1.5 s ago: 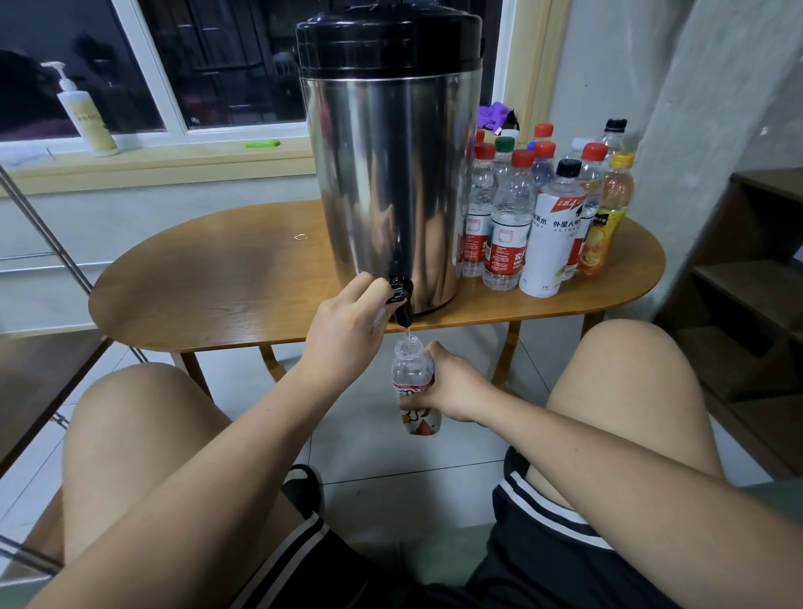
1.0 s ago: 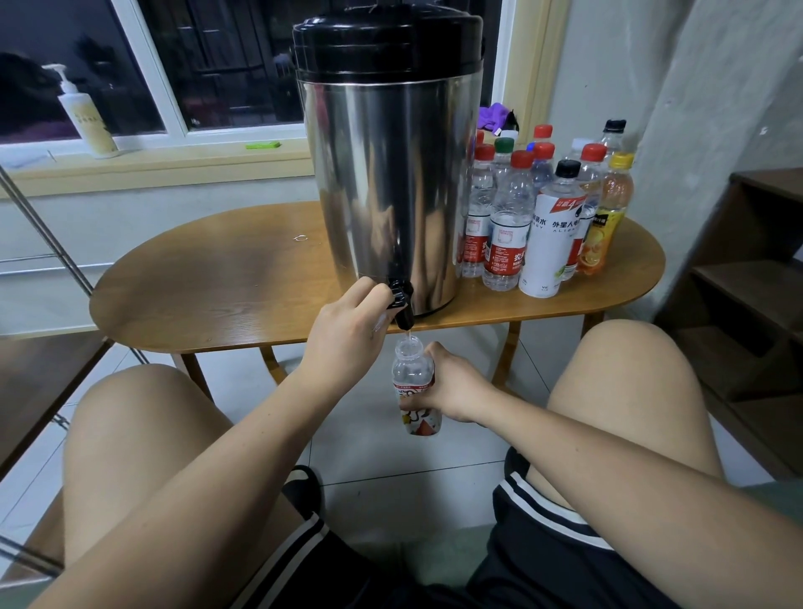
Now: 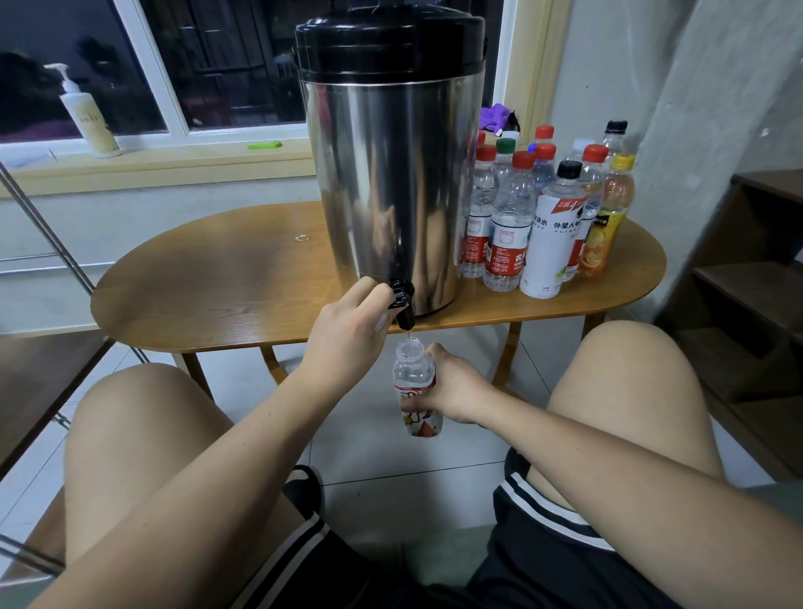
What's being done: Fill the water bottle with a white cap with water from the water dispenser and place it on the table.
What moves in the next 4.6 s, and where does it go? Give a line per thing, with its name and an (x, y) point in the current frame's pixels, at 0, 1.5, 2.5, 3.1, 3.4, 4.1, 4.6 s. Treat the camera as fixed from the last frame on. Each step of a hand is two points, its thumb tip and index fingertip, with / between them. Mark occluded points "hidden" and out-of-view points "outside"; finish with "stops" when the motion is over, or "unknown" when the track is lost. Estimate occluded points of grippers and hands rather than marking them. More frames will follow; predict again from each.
small bottle with fruit label: (417, 390) (417, 390) (415, 387) (411, 389) (408, 394) (404, 403) (399, 402)
white bottle cap: hidden hidden (359, 281) (363, 332) (381, 333) (390, 360) (382, 361)
black dispenser tap lever: (400, 294) (398, 291) (392, 272) stops
left hand: (383, 309)/(374, 309) (384, 305)/(379, 300) (392, 271)/(381, 290) (384, 335)/(377, 325) (403, 349)/(384, 326) (413, 381)/(392, 359) (397, 375)/(377, 357)
right hand: (399, 407)/(422, 364) (399, 406)/(421, 362) (397, 404)/(418, 361) (393, 409)/(412, 366) (391, 414)/(409, 371) (387, 425)/(407, 382) (382, 420)/(405, 383)

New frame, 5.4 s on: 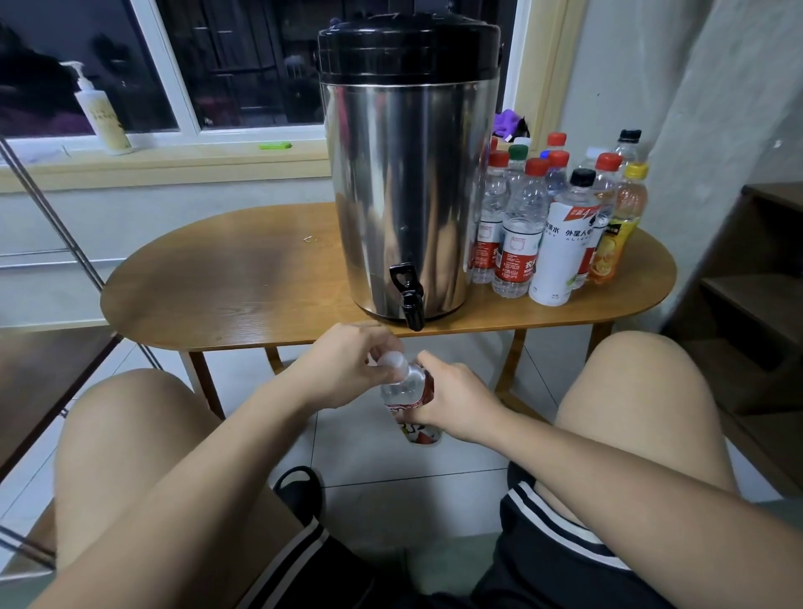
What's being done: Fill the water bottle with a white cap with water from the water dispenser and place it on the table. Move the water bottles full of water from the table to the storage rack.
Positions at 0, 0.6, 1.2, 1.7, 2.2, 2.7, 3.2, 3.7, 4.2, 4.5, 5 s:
small bottle with fruit label: (409, 401) (410, 401) (523, 350) (618, 295) (645, 290) (649, 283) (581, 209) (193, 160) outside (22, 275) (32, 305)
white bottle cap: (393, 363) (393, 354) (526, 286) (638, 228) (672, 221) (682, 209) (614, 83) (162, 34) outside outside (3, 268)
white-label bottle with black cap: (565, 241) (565, 241) (565, 241) (563, 246) (580, 248) (582, 255) (476, 176) (77, 181) outside outside outside
left hand: (402, 372)/(397, 359) (406, 366)/(402, 345) (506, 276)/(504, 261) (594, 212)/(573, 158) (600, 243)/(603, 177) (620, 247)/(586, 196) (517, 142)/(473, 90) (89, 141)/(44, 108) outside outside outside
right hand: (391, 417)/(416, 380) (394, 413)/(419, 379) (506, 353)/(525, 317) (595, 297)/(635, 281) (623, 289)/(656, 272) (630, 279)/(656, 254) (562, 208)/(575, 145) (158, 153)/(195, 104) outside outside/(25, 250) (11, 308)/(36, 283)

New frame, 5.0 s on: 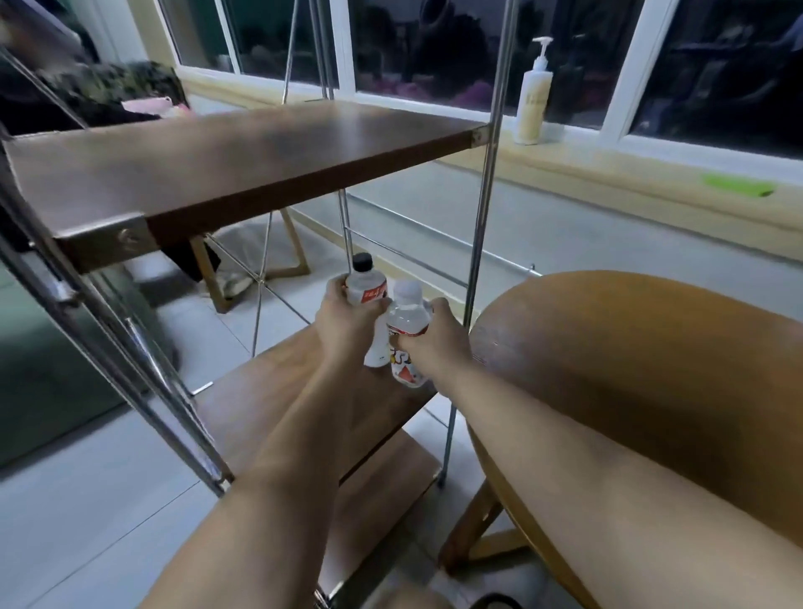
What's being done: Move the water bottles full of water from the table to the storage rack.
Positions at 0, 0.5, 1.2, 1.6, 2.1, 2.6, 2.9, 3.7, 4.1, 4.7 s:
small bottle with fruit label: (408, 337) (390, 311) (379, 300) stops
white bottle cap: (408, 290) (391, 272) (378, 263) stops
white-label bottle with black cap: (369, 311) (352, 275) (342, 268) stops
left hand: (387, 302)/(362, 284) (371, 265)/(347, 251) (361, 261)/(320, 250) (358, 286)/(342, 281) (565, 353)/(555, 336) unknown
right hand: (393, 333)/(420, 312) (383, 313)/(402, 295) (371, 310)/(392, 284) (379, 311)/(405, 299) (589, 389)/(612, 361) unknown

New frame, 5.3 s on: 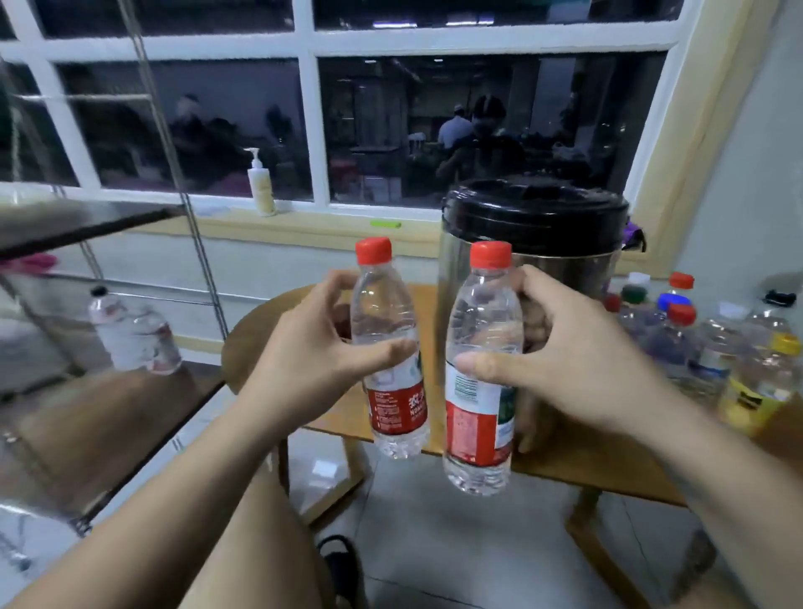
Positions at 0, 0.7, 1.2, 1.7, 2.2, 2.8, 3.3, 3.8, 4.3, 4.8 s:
red-capped water bottle: (389, 352) (114, 359) (93, 349) (68, 346) stops
red-capped water bottle: (483, 370) (177, 341) (167, 345) (168, 343) (172, 341) (172, 331) stops
red-capped water bottle: (670, 352) (670, 352) (670, 352) (670, 352) (670, 352) (670, 352) (670, 352) (670, 352) (654, 369) (654, 375)
yellow-capped juice bottle: (759, 388) (759, 388) (759, 388) (759, 388) (759, 388) (759, 388) (759, 388) (759, 388) (759, 388) (737, 395)
left hand: (417, 346)/(385, 286) (132, 341)/(89, 321) (110, 337)/(68, 326) (84, 333)/(43, 325) (110, 348)/(62, 351) (204, 308)/(186, 293) (371, 296)/(366, 288) (652, 354)/(646, 325) (671, 354)/(657, 280) (676, 371)/(652, 325)
right hand: (459, 363)/(476, 300) (132, 336)/(163, 294) (135, 341)/(156, 310) (145, 337)/(159, 310) (148, 341)/(169, 308) (213, 306)/(224, 292) (386, 303)/(391, 281) (694, 356)/(710, 345) (729, 378)/outside (719, 378)/(767, 357)

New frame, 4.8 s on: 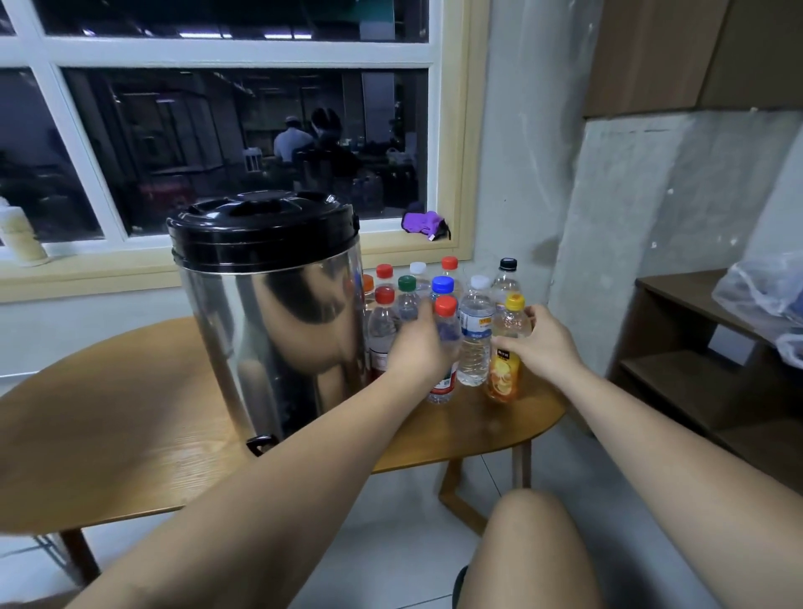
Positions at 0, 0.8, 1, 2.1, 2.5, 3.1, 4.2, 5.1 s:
red-capped water bottle: (443, 350) (226, 389) outside outside outside outside outside outside
yellow-capped juice bottle: (507, 349) (344, 365) (159, 405) outside outside outside outside outside
left hand: (456, 343)/(432, 308) (228, 363)/(191, 288) outside outside outside outside (63, 288)/(56, 270) (433, 322)/(430, 283)
right hand: (489, 340)/(519, 314) (280, 341)/(308, 288) (53, 408)/(113, 321) outside outside outside (66, 343)/(84, 307) (483, 308)/(490, 297)

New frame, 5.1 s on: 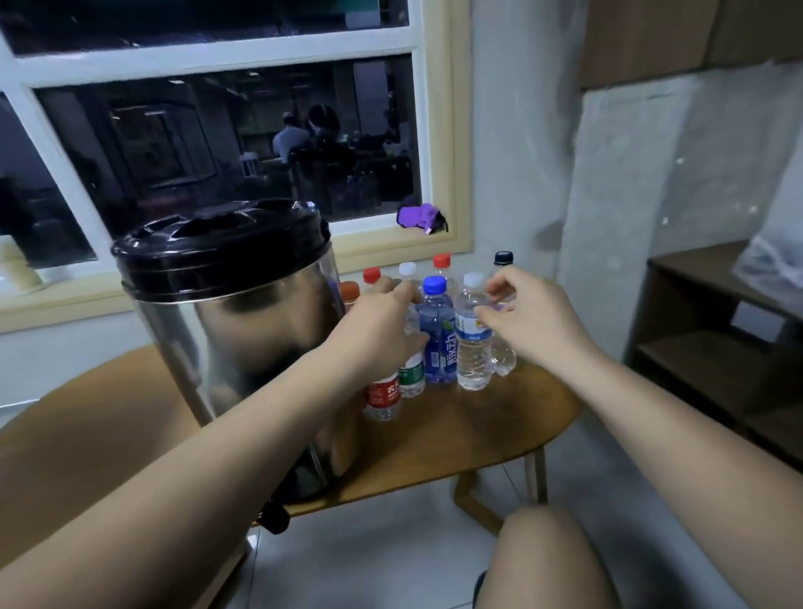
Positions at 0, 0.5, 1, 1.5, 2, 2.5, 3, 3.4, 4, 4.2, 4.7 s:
blue-label bottle with white cap: (473, 333) (477, 333) (480, 337) (452, 313) (22, 418) outside outside outside outside stops
orange-label bottle with black cap: (503, 320) (503, 320) (517, 319) (515, 310) (198, 364) outside outside outside outside outside outside
left hand: (425, 330)/(420, 288) (491, 303)/(478, 255) (491, 335)/(483, 289) (482, 291)/(440, 218) (37, 332)/(1, 236) outside outside outside outside outside outside
right hand: (479, 311)/(486, 298) (495, 305)/(516, 269) (504, 321)/(523, 298) (491, 308)/(514, 267) (99, 370)/(191, 263) outside outside outside outside outside outside

